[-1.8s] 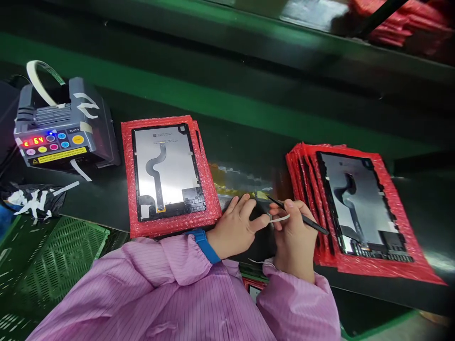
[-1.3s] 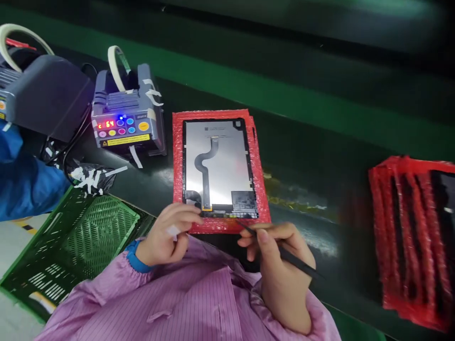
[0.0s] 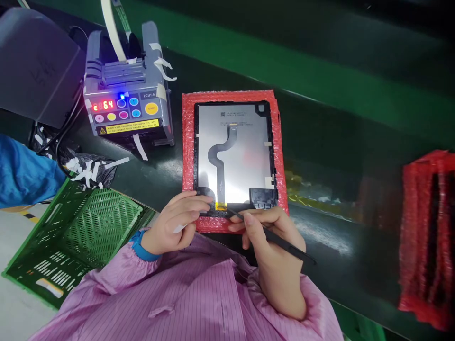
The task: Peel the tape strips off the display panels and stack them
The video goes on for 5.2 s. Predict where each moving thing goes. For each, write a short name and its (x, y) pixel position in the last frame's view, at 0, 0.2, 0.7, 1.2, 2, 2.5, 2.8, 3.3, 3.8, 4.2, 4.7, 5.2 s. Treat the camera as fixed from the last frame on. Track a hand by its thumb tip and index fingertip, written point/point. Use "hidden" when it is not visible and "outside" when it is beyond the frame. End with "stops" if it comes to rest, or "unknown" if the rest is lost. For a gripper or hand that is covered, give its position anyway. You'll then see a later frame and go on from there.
black tweezers: (276, 239) (276, 239) (277, 240) (274, 241) (274, 240) (338, 281) (352, 218) (239, 144) (307, 105) outside outside outside
display panel on red bubble sleeve: outside outside outside outside outside outside outside outside outside outside outside (259, 152)
white tape strip: (178, 229) (179, 229) (179, 229) (180, 230) (182, 231) (263, 293) (265, 204) (211, 155) (214, 154) (214, 154) (214, 154) hidden
left hand: (189, 218)/(207, 213) (190, 218)/(209, 214) (190, 218)/(209, 214) (190, 217)/(209, 212) (191, 218)/(210, 216) (227, 265)/(254, 270) (217, 254)/(258, 259) (185, 181)/(211, 173) (184, 185)/(210, 175) (316, 273)/(373, 308) outside (258, 192)/(227, 137)
right hand: (245, 214)/(249, 227) (244, 213)/(248, 226) (245, 215)/(251, 229) (242, 216)/(249, 228) (242, 216)/(250, 229) (285, 270)/(289, 265) (255, 201)/(312, 212) (201, 156)/(234, 152) (263, 104)/(299, 105) (451, 313)/outside outside outside/(445, 250)

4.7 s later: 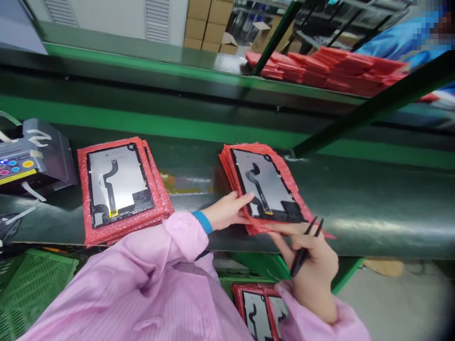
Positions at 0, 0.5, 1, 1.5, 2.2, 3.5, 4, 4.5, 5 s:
black tweezers: (306, 246) (252, 213) (223, 200) (222, 203) (210, 207) (154, 224) (155, 224) (158, 215) (143, 175)
display panel on red bubble sleeve: (264, 186) (133, 175) (129, 185) stops
white tape strip: (33, 191) (33, 191) (33, 191) (33, 191) (33, 191) (90, 213) (113, 215) (125, 238) (118, 190)
small yellow tape piece: hidden hidden (209, 191) (204, 194) (183, 199) (121, 220) stops
left hand: (258, 197)/(259, 199) (118, 196)/(106, 172) (119, 213)/(122, 187) (206, 219)/(205, 200) (201, 254)/(214, 250) (103, 234)/(110, 229) (115, 237)/(120, 235) (118, 258)/(128, 254) (123, 262)/(135, 264)
right hand: (268, 233)/(290, 251) (239, 198)/(234, 196) (210, 190)/(216, 196) (203, 194)/(213, 198) (195, 198)/(207, 209) (137, 218)/(146, 226) (139, 221)/(145, 227) (150, 206)/(150, 213) (119, 191)/(141, 179)

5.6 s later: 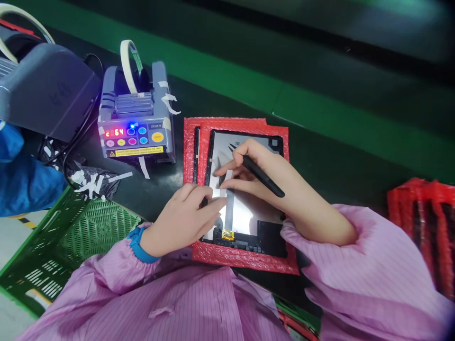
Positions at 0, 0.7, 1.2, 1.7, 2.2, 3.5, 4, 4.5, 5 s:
black tweezers: (257, 171) (321, 152) outside outside outside outside (329, 233) (309, 223) (400, 264)
display panel on red bubble sleeve: outside outside outside outside outside outside (250, 192) (239, 190) (238, 190)
white tape strip: (144, 168) (144, 168) (196, 219) outside outside (446, 264) (161, 169) (162, 171) (167, 176)
left hand: (217, 211)/(224, 201) (168, 191)/(174, 189) (195, 235)/(199, 239) outside/(448, 302) outside outside (187, 197)/(173, 172) (184, 196)/(173, 175) (200, 205)/(189, 178)
right hand: (219, 182)/(241, 169) (279, 144)/(305, 144) outside outside outside outside (302, 212)/(310, 216) (283, 206)/(296, 210) (373, 237)/(377, 243)

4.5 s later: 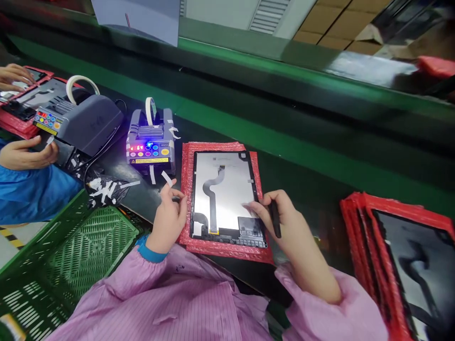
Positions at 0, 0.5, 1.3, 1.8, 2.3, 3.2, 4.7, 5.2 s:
black tweezers: (274, 217) (353, 258) (366, 274) (367, 273) (378, 279) (278, 262) (261, 255) (275, 248)
white tape strip: (167, 178) (170, 179) (287, 282) (275, 271) (272, 268) (165, 199) (204, 255) (254, 292)
small yellow tape piece: hidden hidden (320, 239) (320, 239) (322, 240) (226, 234) (216, 228) (214, 228)
left hand: (183, 200)/(175, 182) (195, 205)/(187, 181) (277, 312)/(325, 297) (267, 308)/(308, 296) (267, 305)/(299, 300) (193, 228)/(198, 199) (207, 240)/(223, 239) (241, 305)/(252, 309)
right hand: (255, 204)/(267, 209) (330, 236)/(338, 244) (335, 244)/(340, 260) (336, 245)/(342, 259) (342, 247)/(351, 265) (251, 243)/(259, 259) (234, 236)/(240, 248) unknown

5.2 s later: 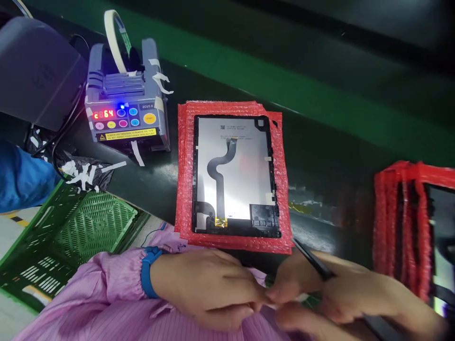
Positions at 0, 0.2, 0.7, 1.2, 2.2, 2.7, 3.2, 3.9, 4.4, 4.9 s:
black tweezers: (317, 265) (343, 272) (347, 198) (252, 154) outside outside outside outside (347, 239) (346, 239)
display panel on red bubble sleeve: (444, 242) (444, 242) (444, 242) (444, 242) (444, 242) (444, 242) outside (227, 169) (233, 170) (233, 170)
white tape strip: (274, 305) (263, 269) (252, 204) (209, 170) (213, 167) (213, 167) (213, 167) hidden hidden hidden
white tape strip: (137, 153) (137, 153) (137, 153) (137, 153) (137, 153) (137, 153) (137, 153) (137, 153) (134, 151) (124, 151)
left hand: (254, 315)/(267, 318) (240, 301)/(249, 309) (230, 280)/(267, 268) (199, 204)/(216, 198) (231, 265)/(283, 297) (390, 329)/outside outside/(454, 269) (213, 202)/(197, 179) (150, 168)/(149, 164) (128, 157)/(131, 172)

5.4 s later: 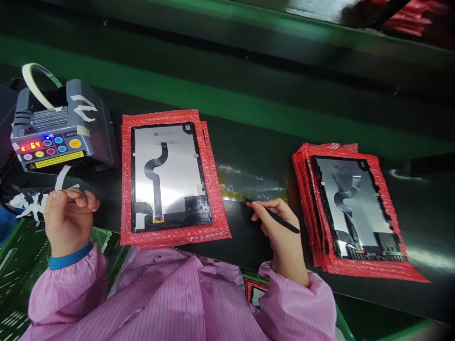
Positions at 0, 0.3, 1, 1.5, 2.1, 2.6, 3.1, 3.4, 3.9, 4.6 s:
black tweezers: (274, 216) (277, 218) (290, 234) (210, 250) (201, 242) (201, 242) (225, 257) (219, 205) (153, 154) (176, 134)
white tape strip: (62, 177) (62, 178) (98, 207) (139, 224) (128, 222) (138, 231) (199, 286) (162, 222) (142, 172) (148, 175)
small yellow tape piece: (242, 198) (244, 196) (251, 213) (164, 224) (158, 219) stops
left hand: (70, 191)/(76, 201) (71, 193)/(79, 202) (100, 228)/(117, 225) (151, 233)/(160, 227) (154, 234)/(156, 219) (154, 233)/(162, 233) (184, 293)/(195, 295) (164, 288)/(201, 289) (138, 209)/(154, 204) (129, 202)/(136, 195)
right hand: (254, 204)/(259, 208) (253, 205)/(260, 208) (271, 218)/(279, 230) (186, 232)/(194, 244) (176, 227)/(184, 237) (174, 226)/(182, 236) (196, 285)/(213, 274) (169, 213)/(211, 208) (128, 179)/(158, 161) (160, 145)/(177, 132)

